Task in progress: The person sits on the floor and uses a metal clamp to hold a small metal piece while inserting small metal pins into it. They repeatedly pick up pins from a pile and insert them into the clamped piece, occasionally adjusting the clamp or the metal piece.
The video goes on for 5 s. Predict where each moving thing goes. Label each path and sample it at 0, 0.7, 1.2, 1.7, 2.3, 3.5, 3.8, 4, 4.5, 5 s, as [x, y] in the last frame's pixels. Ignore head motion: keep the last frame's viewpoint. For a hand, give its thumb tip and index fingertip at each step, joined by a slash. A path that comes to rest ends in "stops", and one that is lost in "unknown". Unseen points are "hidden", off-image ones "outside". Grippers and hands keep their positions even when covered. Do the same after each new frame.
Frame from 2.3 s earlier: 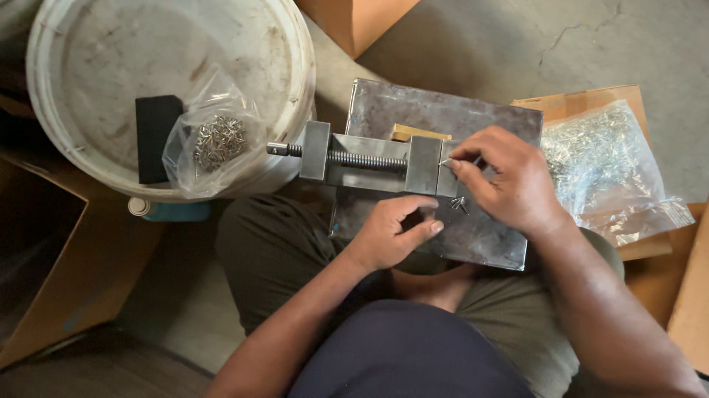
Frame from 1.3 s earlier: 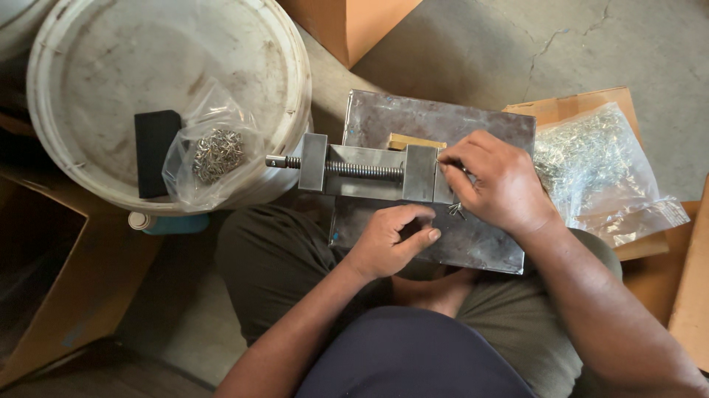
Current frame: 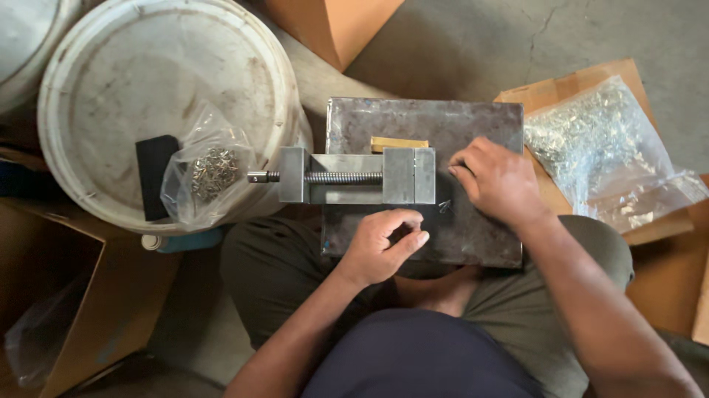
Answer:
small metal pin: hidden [424, 226] [425, 227] [432, 177] [407, 163] hidden hidden hidden hidden hidden
small metal pin: hidden hidden hidden hidden hidden [447, 214] [428, 232] [429, 228] [433, 180] [414, 166]
left hand: [425, 236]/[421, 223] [427, 245]/[423, 235] [423, 239]/[424, 232] [421, 241]/[421, 225] [421, 240]/[420, 226] [423, 243]/[422, 222] [425, 239]/[421, 235] [425, 240]/[417, 239] [418, 236]/[419, 231] [420, 240]/[421, 228]
right hand: [452, 171]/[455, 167] [429, 224]/[427, 222] [432, 225]/[436, 220] [439, 179]/[442, 175] [421, 165]/[417, 157] [454, 214]/[450, 217] [441, 223]/[437, 229] [435, 232]/[437, 225] [435, 180]/[440, 179] [418, 165]/[423, 159]

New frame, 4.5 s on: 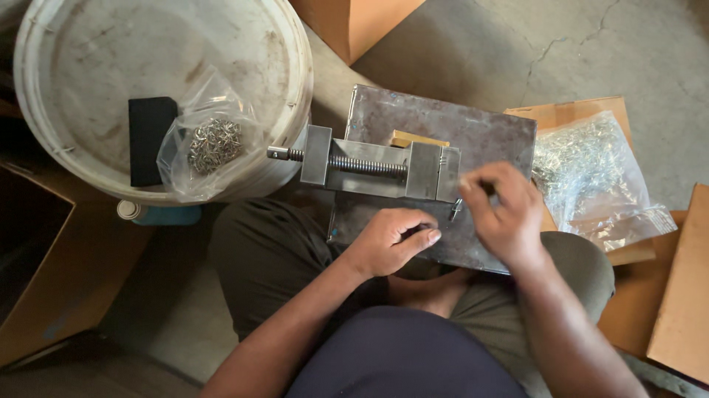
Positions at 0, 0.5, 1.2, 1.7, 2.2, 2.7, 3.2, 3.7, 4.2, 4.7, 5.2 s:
small metal pin: [460, 182] [446, 166] hidden hidden hidden hidden hidden hidden hidden hidden hidden
small metal pin: hidden hidden [463, 213] [459, 221] [442, 229] [448, 223] [447, 162] [445, 164] hidden hidden hidden
small metal pin: hidden hidden hidden hidden hidden hidden [442, 230] [442, 230] [442, 230] [447, 235] [446, 263]
left hand: [436, 236]/[434, 231] [437, 239]/[436, 229] [440, 241]/[433, 236] [444, 243]/[439, 234] [442, 236]/[437, 227] [439, 237]/[436, 230] [439, 239]/[437, 226] [439, 241]/[437, 228] [434, 240]/[425, 243] stops
right hand: [462, 184]/[467, 182] [451, 165]/[456, 160] [470, 221]/[472, 212] [472, 221]/[470, 217] [455, 223]/[450, 227] [456, 220]/[459, 214] [457, 163]/[460, 159] [458, 168]/[457, 158] [460, 245]/[460, 236] [446, 261]/[446, 244] [449, 278]/[446, 267]

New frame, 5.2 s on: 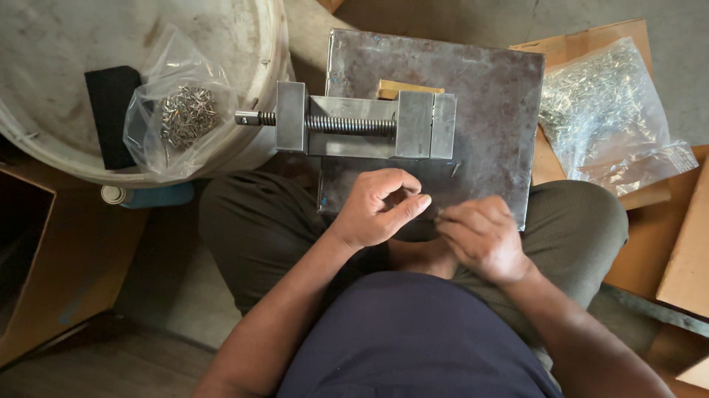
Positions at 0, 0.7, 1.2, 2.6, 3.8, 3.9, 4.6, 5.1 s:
small metal pin: [438, 217] [441, 190] [433, 189] [421, 106] hidden hidden hidden hidden
small metal pin: [455, 169] [455, 169] [455, 169] [455, 169] [455, 169] [455, 169] [438, 182] [440, 192]
left hand: [426, 200]/[417, 197] [436, 199]/[433, 193] [429, 193]/[427, 190] [425, 198]/[424, 184] [422, 194]/[420, 182] [423, 194]/[422, 184] [438, 195]/[430, 182] [436, 200]/[424, 199]
right hand: [444, 231]/[439, 221] [450, 187]/[449, 186] [443, 196]/[443, 186] [435, 112]/[436, 102] [456, 110]/[455, 98] [469, 127]/[469, 117] [448, 182]/[449, 176] [448, 187]/[451, 179]

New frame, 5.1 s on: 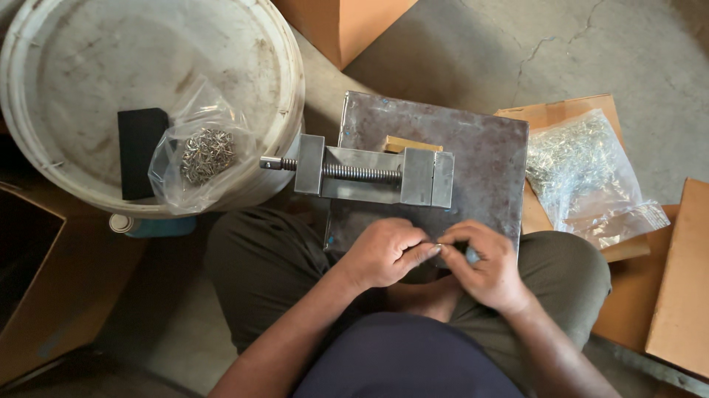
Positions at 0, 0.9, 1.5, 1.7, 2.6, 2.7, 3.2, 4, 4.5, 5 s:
small metal pin: [439, 245] [437, 165] hidden hidden hidden hidden hidden hidden hidden hidden
handful of metal pins: hidden hidden hidden hidden hidden hidden hidden [547, 253] [549, 191] [467, 188]
left hand: [436, 252]/[424, 250] [435, 252]/[431, 245] [393, 255]/[387, 252] [404, 249]/[400, 244] [407, 248]/[407, 240] [406, 246]/[407, 239] [414, 248]/[413, 239] [417, 241]/[416, 232] [429, 233]/[420, 223] [428, 239]/[420, 223]
right hand: [447, 242]/[450, 235] [445, 170]/[447, 161] [617, 232]/[621, 228] [573, 255]/[572, 249] [533, 249]/[539, 250] [527, 249]/[540, 244] [533, 257]/[539, 261] [565, 247]/[558, 250] [558, 179]/[552, 180] [465, 190]/[461, 184]

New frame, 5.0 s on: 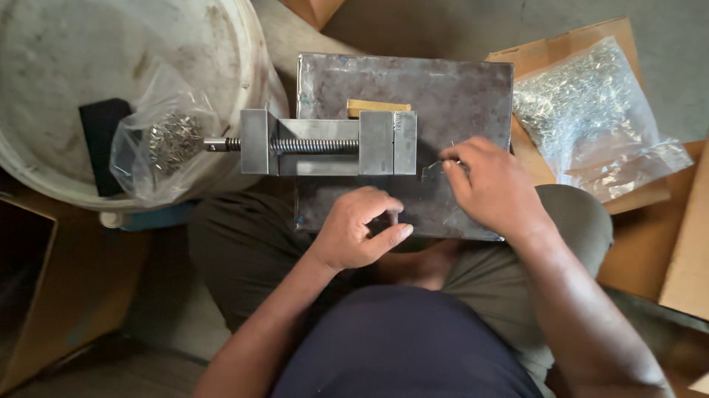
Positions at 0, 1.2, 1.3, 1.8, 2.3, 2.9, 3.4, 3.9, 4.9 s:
small metal pin: hidden hidden hidden [403, 204] [402, 201] [386, 123] hidden hidden hidden
left hand: [407, 231]/[399, 213] [403, 226]/[395, 213] [403, 224]/[396, 211] [406, 220]/[401, 204] [397, 201]/[401, 201] [394, 202]/[394, 194] [395, 205]/[396, 195] [395, 204]/[393, 197] [404, 208]/[403, 194]
right hand: [449, 165]/[446, 157] [450, 180]/[454, 173] [450, 180]/[455, 174] [410, 205]/[409, 180] [407, 204]/[410, 195] [395, 123]/[396, 115] [408, 126]/[404, 113] [476, 158]/[477, 148] [432, 192]/[428, 197]

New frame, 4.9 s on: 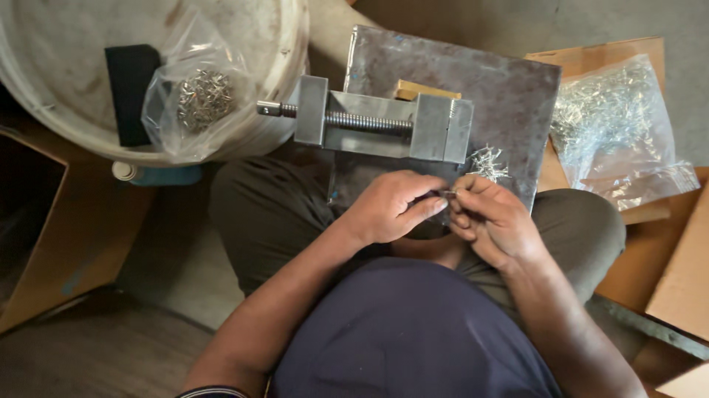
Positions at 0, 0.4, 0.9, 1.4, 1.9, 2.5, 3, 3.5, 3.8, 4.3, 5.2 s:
handful of metal pins: [486, 164] [486, 164] [486, 164] [486, 164] [486, 164] [489, 176] [499, 157] [509, 140] stops
small metal pin: [448, 192] [440, 192] [452, 123] hidden hidden hidden hidden hidden hidden hidden hidden
small metal pin: hidden hidden hidden hidden hidden hidden hidden [526, 183] [526, 183] [520, 174] [510, 181]
right hand: [467, 193]/[463, 197] [447, 199]/[451, 192] [463, 126]/[466, 119] [486, 118]/[483, 106] [513, 160]/[514, 151] [467, 196]/[496, 168] [488, 124]/[515, 86] [537, 185]/[539, 176] [526, 198]/[534, 190] [511, 184]/[519, 186] [510, 185]/[517, 182]

